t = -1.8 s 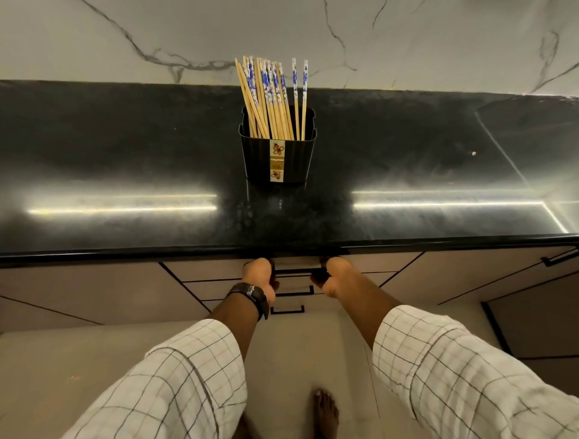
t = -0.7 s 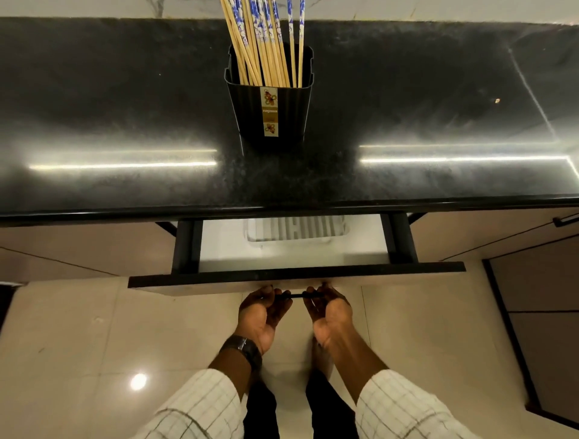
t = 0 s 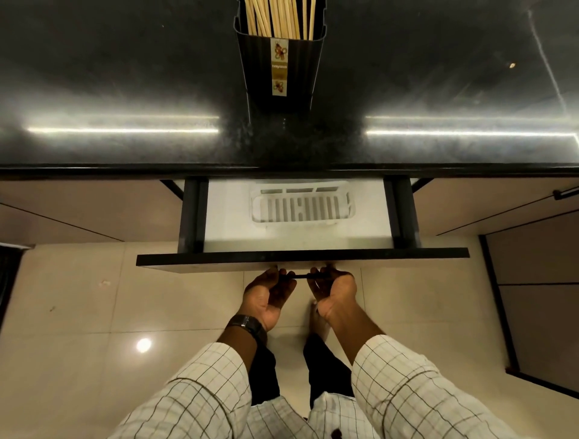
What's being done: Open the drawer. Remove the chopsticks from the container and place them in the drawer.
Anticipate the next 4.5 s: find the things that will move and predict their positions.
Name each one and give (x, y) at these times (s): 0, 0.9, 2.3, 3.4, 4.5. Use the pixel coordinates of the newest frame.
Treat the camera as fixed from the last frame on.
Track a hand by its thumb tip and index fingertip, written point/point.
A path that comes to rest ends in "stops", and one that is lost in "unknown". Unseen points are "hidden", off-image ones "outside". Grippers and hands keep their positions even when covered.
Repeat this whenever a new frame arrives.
drawer with black handle and white interior: (300, 232) (301, 238) (308, 194) stops
bunch of blue-patterned wooden chopsticks: (301, 18) (301, 18) (301, 18) outside (302, 222)
left hand: (281, 276)/(282, 271) (280, 292)/(283, 287) (256, 86)/(265, 101) (265, 8)/(280, 20) (271, 213)/(276, 216)
right hand: (327, 270)/(322, 265) (335, 285)/(322, 279) (309, 8)/(307, 9) outside (325, 216)/(323, 219)

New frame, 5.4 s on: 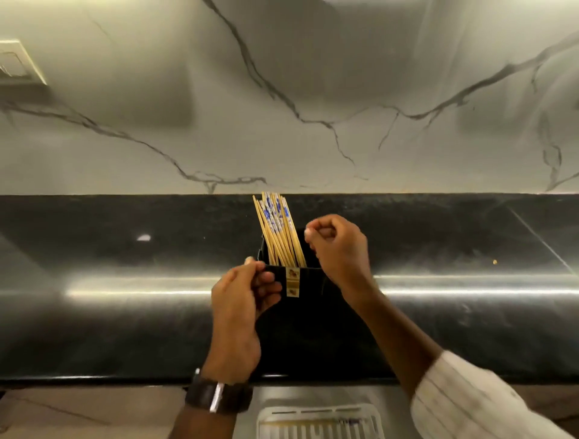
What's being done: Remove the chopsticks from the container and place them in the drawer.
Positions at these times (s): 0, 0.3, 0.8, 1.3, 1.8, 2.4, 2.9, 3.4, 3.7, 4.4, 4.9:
bunch of blue-patterned wooden chopsticks: hidden (290, 232) (302, 209) (322, 241) (282, 317) (287, 349) (267, 406) outside outside hidden hidden
left hand: (255, 263)/(269, 268) (275, 227)/(283, 236) (274, 223)/(277, 220) (325, 270)/(342, 279) (286, 304)/(309, 303) (301, 355)/(314, 352) (289, 413)/(300, 417) outside outside/(296, 436) (290, 417)/(300, 423) (269, 282)/(281, 287)
right hand: (310, 232)/(309, 228) (279, 222)/(286, 222) (294, 189)/(296, 183) (338, 203)/(332, 205) (424, 217)/(424, 211) (328, 408)/(317, 401) outside outside outside (343, 398)/(337, 399) (286, 221)/(296, 203)

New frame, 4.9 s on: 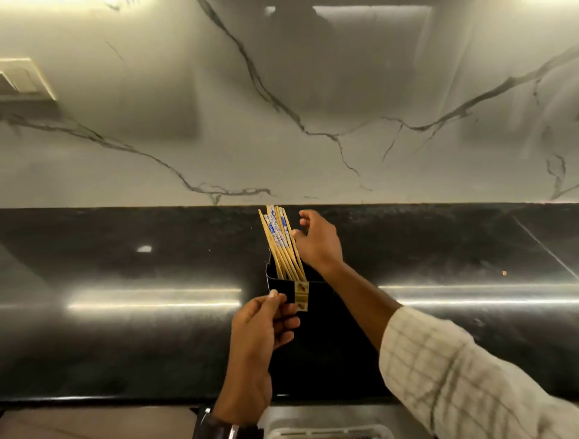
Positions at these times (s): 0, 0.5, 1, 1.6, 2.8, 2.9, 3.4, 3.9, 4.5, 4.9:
bunch of blue-patterned wooden chopsticks: hidden (294, 244) (317, 198) (348, 305) (290, 370) (289, 369) outside outside outside outside
left hand: (277, 295)/(290, 300) (264, 284)/(274, 285) (278, 261)/(284, 260) (338, 326)/(347, 337) (290, 360)/(308, 349) (295, 373)/(312, 367) outside outside outside (280, 438)/outside
right hand: (292, 232)/(301, 213) (282, 227)/(287, 234) (332, 173)/(328, 169) (365, 263)/(359, 258) outside/(325, 433) outside (357, 386)/(347, 378) outside outside (349, 431)/(342, 433)

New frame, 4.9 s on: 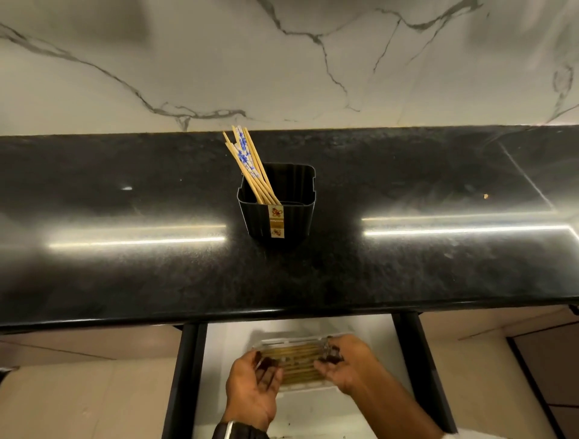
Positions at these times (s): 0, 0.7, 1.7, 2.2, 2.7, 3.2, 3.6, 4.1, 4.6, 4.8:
bunch of blue-patterned wooden chopsticks: hidden (259, 174) (277, 156) (294, 128) (388, 221) (311, 361) (317, 384) (301, 380) (294, 369) (297, 366)
left hand: (261, 350)/(269, 353) (269, 217)/(264, 192) (273, 218)/(254, 190) (257, 189)/(269, 184) (276, 343)/(275, 328) (307, 327)/(291, 332) (305, 406)/(314, 407) (286, 386)/(284, 397) (275, 363)/(275, 360) (270, 363)/(272, 361)
right hand: (325, 342)/(319, 344) (263, 181)/(268, 178) (272, 157)/(270, 159) (285, 131)/(287, 114) (359, 236)/(351, 226) (303, 341)/(287, 337) (317, 371)/(310, 365) (306, 371)/(298, 371) (315, 363)/(304, 365) (316, 359)/(306, 360)

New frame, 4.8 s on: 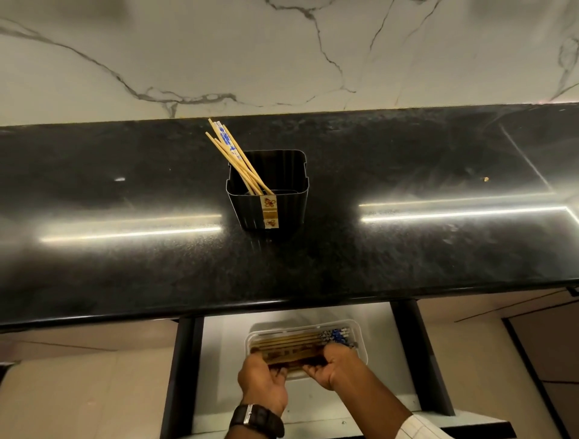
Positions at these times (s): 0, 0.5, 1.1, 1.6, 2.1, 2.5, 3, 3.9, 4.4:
bunch of blue-patterned wooden chopsticks: hidden hidden (247, 165) (259, 147) (289, 178) (321, 258) (319, 296) (292, 326) (251, 333)
left hand: (268, 353)/(270, 350) (233, 295)/(247, 299) (248, 206)/(246, 193) (248, 205)/(245, 190) (278, 209)/(288, 205) (295, 301)/(306, 304) (287, 337)/(302, 338) (273, 326)/(280, 306) (243, 324)/(260, 313)
right hand: (313, 347)/(304, 348) (306, 293)/(301, 297) (249, 174)/(250, 169) (255, 146)/(253, 145) (287, 176)/(280, 164) (349, 215)/(344, 209) (348, 244)/(346, 238) (296, 351)/(295, 327) (329, 341)/(331, 326)

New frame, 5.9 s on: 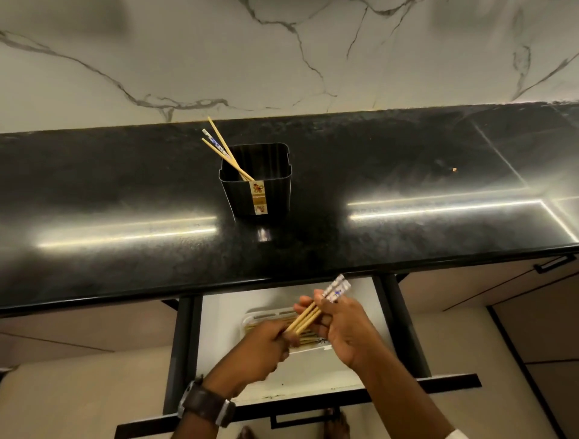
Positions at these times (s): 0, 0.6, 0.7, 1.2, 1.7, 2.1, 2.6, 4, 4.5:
bunch of blue-patterned wooden chopsticks: (303, 321) (291, 330) (287, 330) hidden hidden hidden hidden hidden hidden
bunch of blue-patterned wooden chopsticks: (231, 158) (231, 158) (231, 158) (231, 158) (232, 134) (262, 116) (289, 172) (251, 265) (272, 265)
left hand: (284, 335)/(293, 345) (264, 330)/(265, 332) (258, 324)/(262, 328) (219, 191)/(220, 173) (237, 207)/(225, 169) (245, 168)/(253, 160) (260, 226)/(268, 238) (265, 269)/(280, 264) (285, 295)/(302, 279)
right hand: (319, 303)/(312, 302) (317, 321)/(315, 322) (315, 318)/(312, 318) (242, 136)/(240, 137) (231, 141)/(229, 151) (247, 116)/(236, 126) (346, 89)/(344, 92) (297, 316)/(284, 312) (291, 308)/(283, 298)

